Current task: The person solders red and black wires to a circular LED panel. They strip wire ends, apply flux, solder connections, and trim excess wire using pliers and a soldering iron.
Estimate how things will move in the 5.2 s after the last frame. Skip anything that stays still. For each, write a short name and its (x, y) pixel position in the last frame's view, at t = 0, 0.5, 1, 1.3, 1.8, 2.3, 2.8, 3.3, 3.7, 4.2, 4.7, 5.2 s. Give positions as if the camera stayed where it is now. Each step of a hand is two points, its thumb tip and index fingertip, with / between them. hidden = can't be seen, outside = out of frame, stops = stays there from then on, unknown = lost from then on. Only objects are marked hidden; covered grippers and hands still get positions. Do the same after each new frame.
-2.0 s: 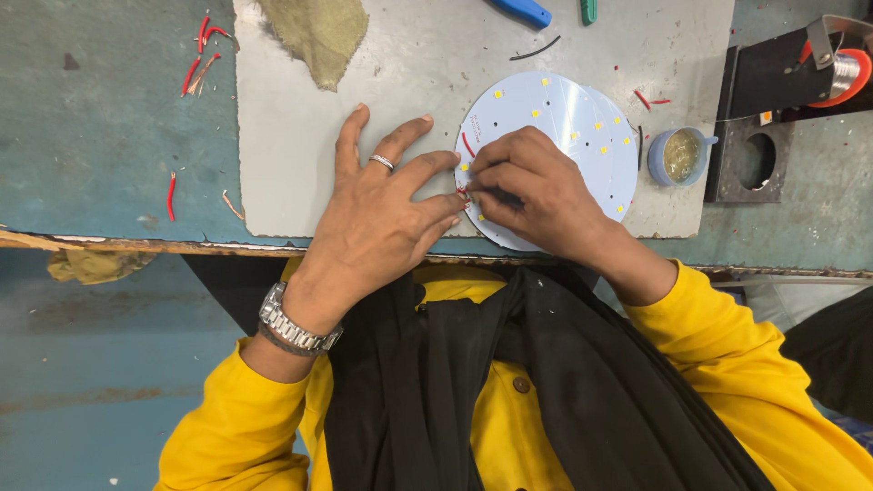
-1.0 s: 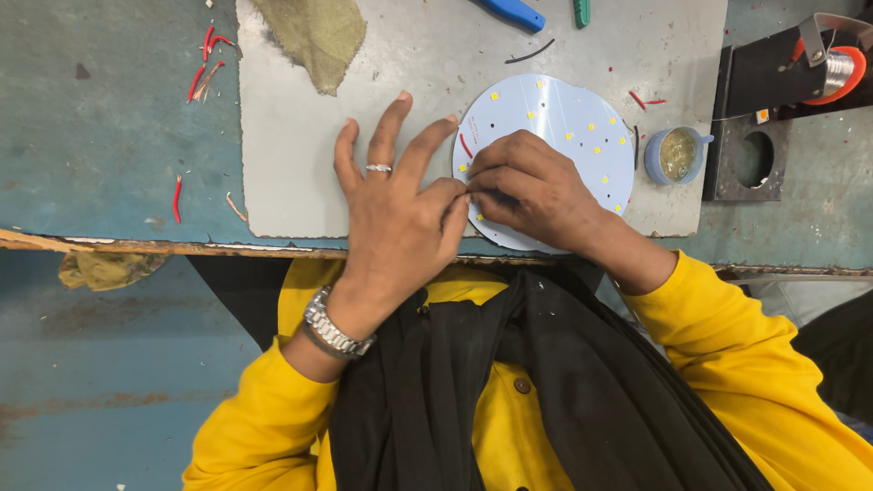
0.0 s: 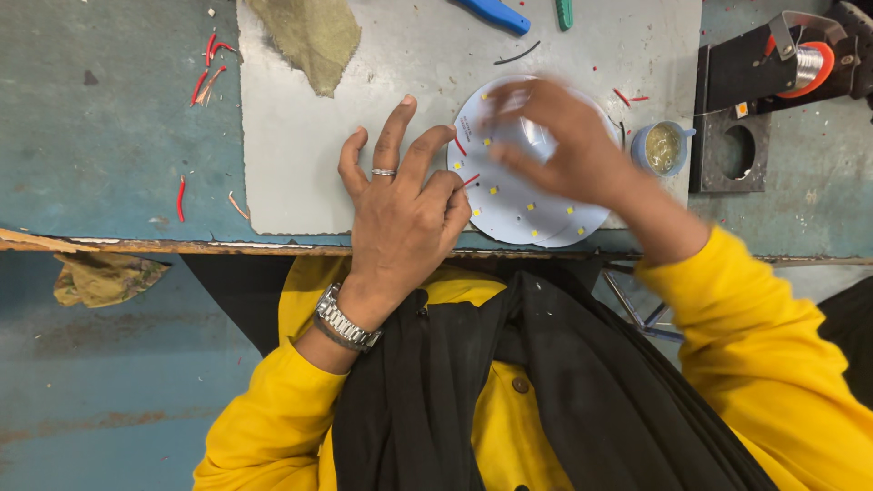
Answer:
blue-handled wire cutters: (491, 11) outside outside (530, 205) (517, 213) (495, 199) (491, 198) (487, 172) (474, 148) (473, 102) (427, 15) (405, 24)
bunch of short red wires: (467, 184) (466, 183) (470, 180) (470, 181) (468, 180) (470, 179) (469, 180) (461, 177) (452, 199) stops
short red wire piece: (460, 146) (460, 146) (460, 146) (460, 146) (460, 146) (460, 146) (460, 146) (460, 146) (458, 159) (427, 124) (391, 84) (391, 84)
left hand: (456, 189)/(448, 195) (459, 189)/(445, 198) (462, 187)/(447, 195) (463, 192)/(449, 196) (463, 189)/(448, 191) (462, 192)/(448, 195) (461, 191)/(446, 197) (455, 193)/(444, 198) (414, 199)/(421, 182) (431, 219)/(435, 200) (447, 205)/(439, 193) (447, 205)/(442, 191)

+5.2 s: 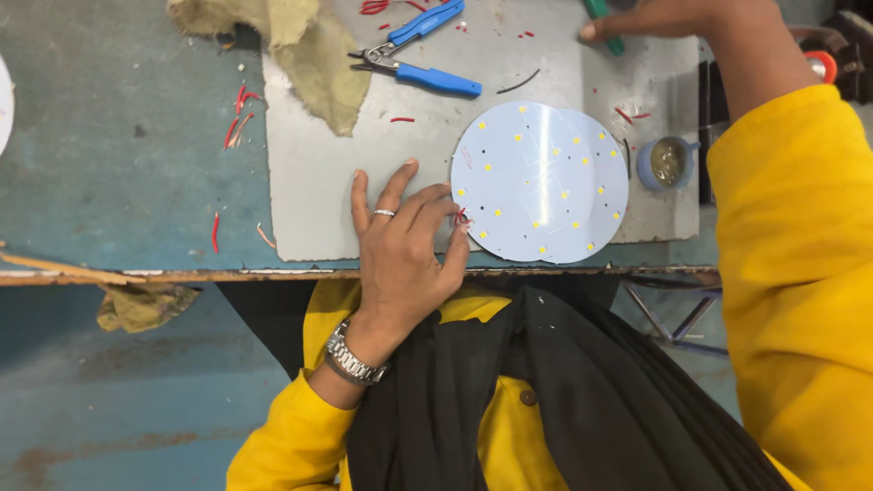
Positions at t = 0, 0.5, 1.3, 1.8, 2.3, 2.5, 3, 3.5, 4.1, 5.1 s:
green-handled pliers: hidden hidden (564, 240) (554, 249) (553, 248) (550, 247) (544, 248) (544, 245) (551, 242) (575, 180)
round white LED panel: (528, 181) (528, 181) (528, 181) (528, 181) (528, 181) (528, 181) (528, 181) (528, 181) (528, 181) (516, 156)
left hand: (459, 226)/(454, 212) (462, 229)/(460, 210) (468, 220)/(459, 227) (468, 225)/(455, 236) (469, 223)/(456, 234) (470, 223)/(457, 235) (470, 224)/(458, 235) (473, 216)/(460, 220) (483, 215)/(468, 219) (475, 206)/(470, 211)

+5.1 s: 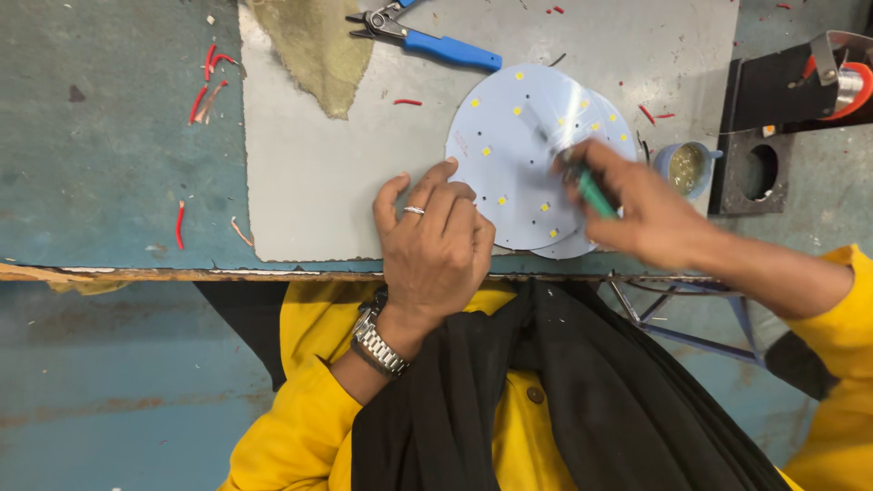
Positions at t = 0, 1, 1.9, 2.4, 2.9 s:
green-handled pliers: (578, 177) (553, 221) (674, 86) (632, 37) hidden
round white LED panel: (527, 157) (548, 158) stops
left hand: (476, 208)/(470, 212) (487, 201)/(477, 191) (484, 205)/(477, 198) (484, 207)/(480, 200) (476, 208)/(476, 192)
right hand: (577, 238)/(550, 183) (575, 267)/(542, 214) (686, 138)/(658, 69) (635, 90)/(642, 13) unknown

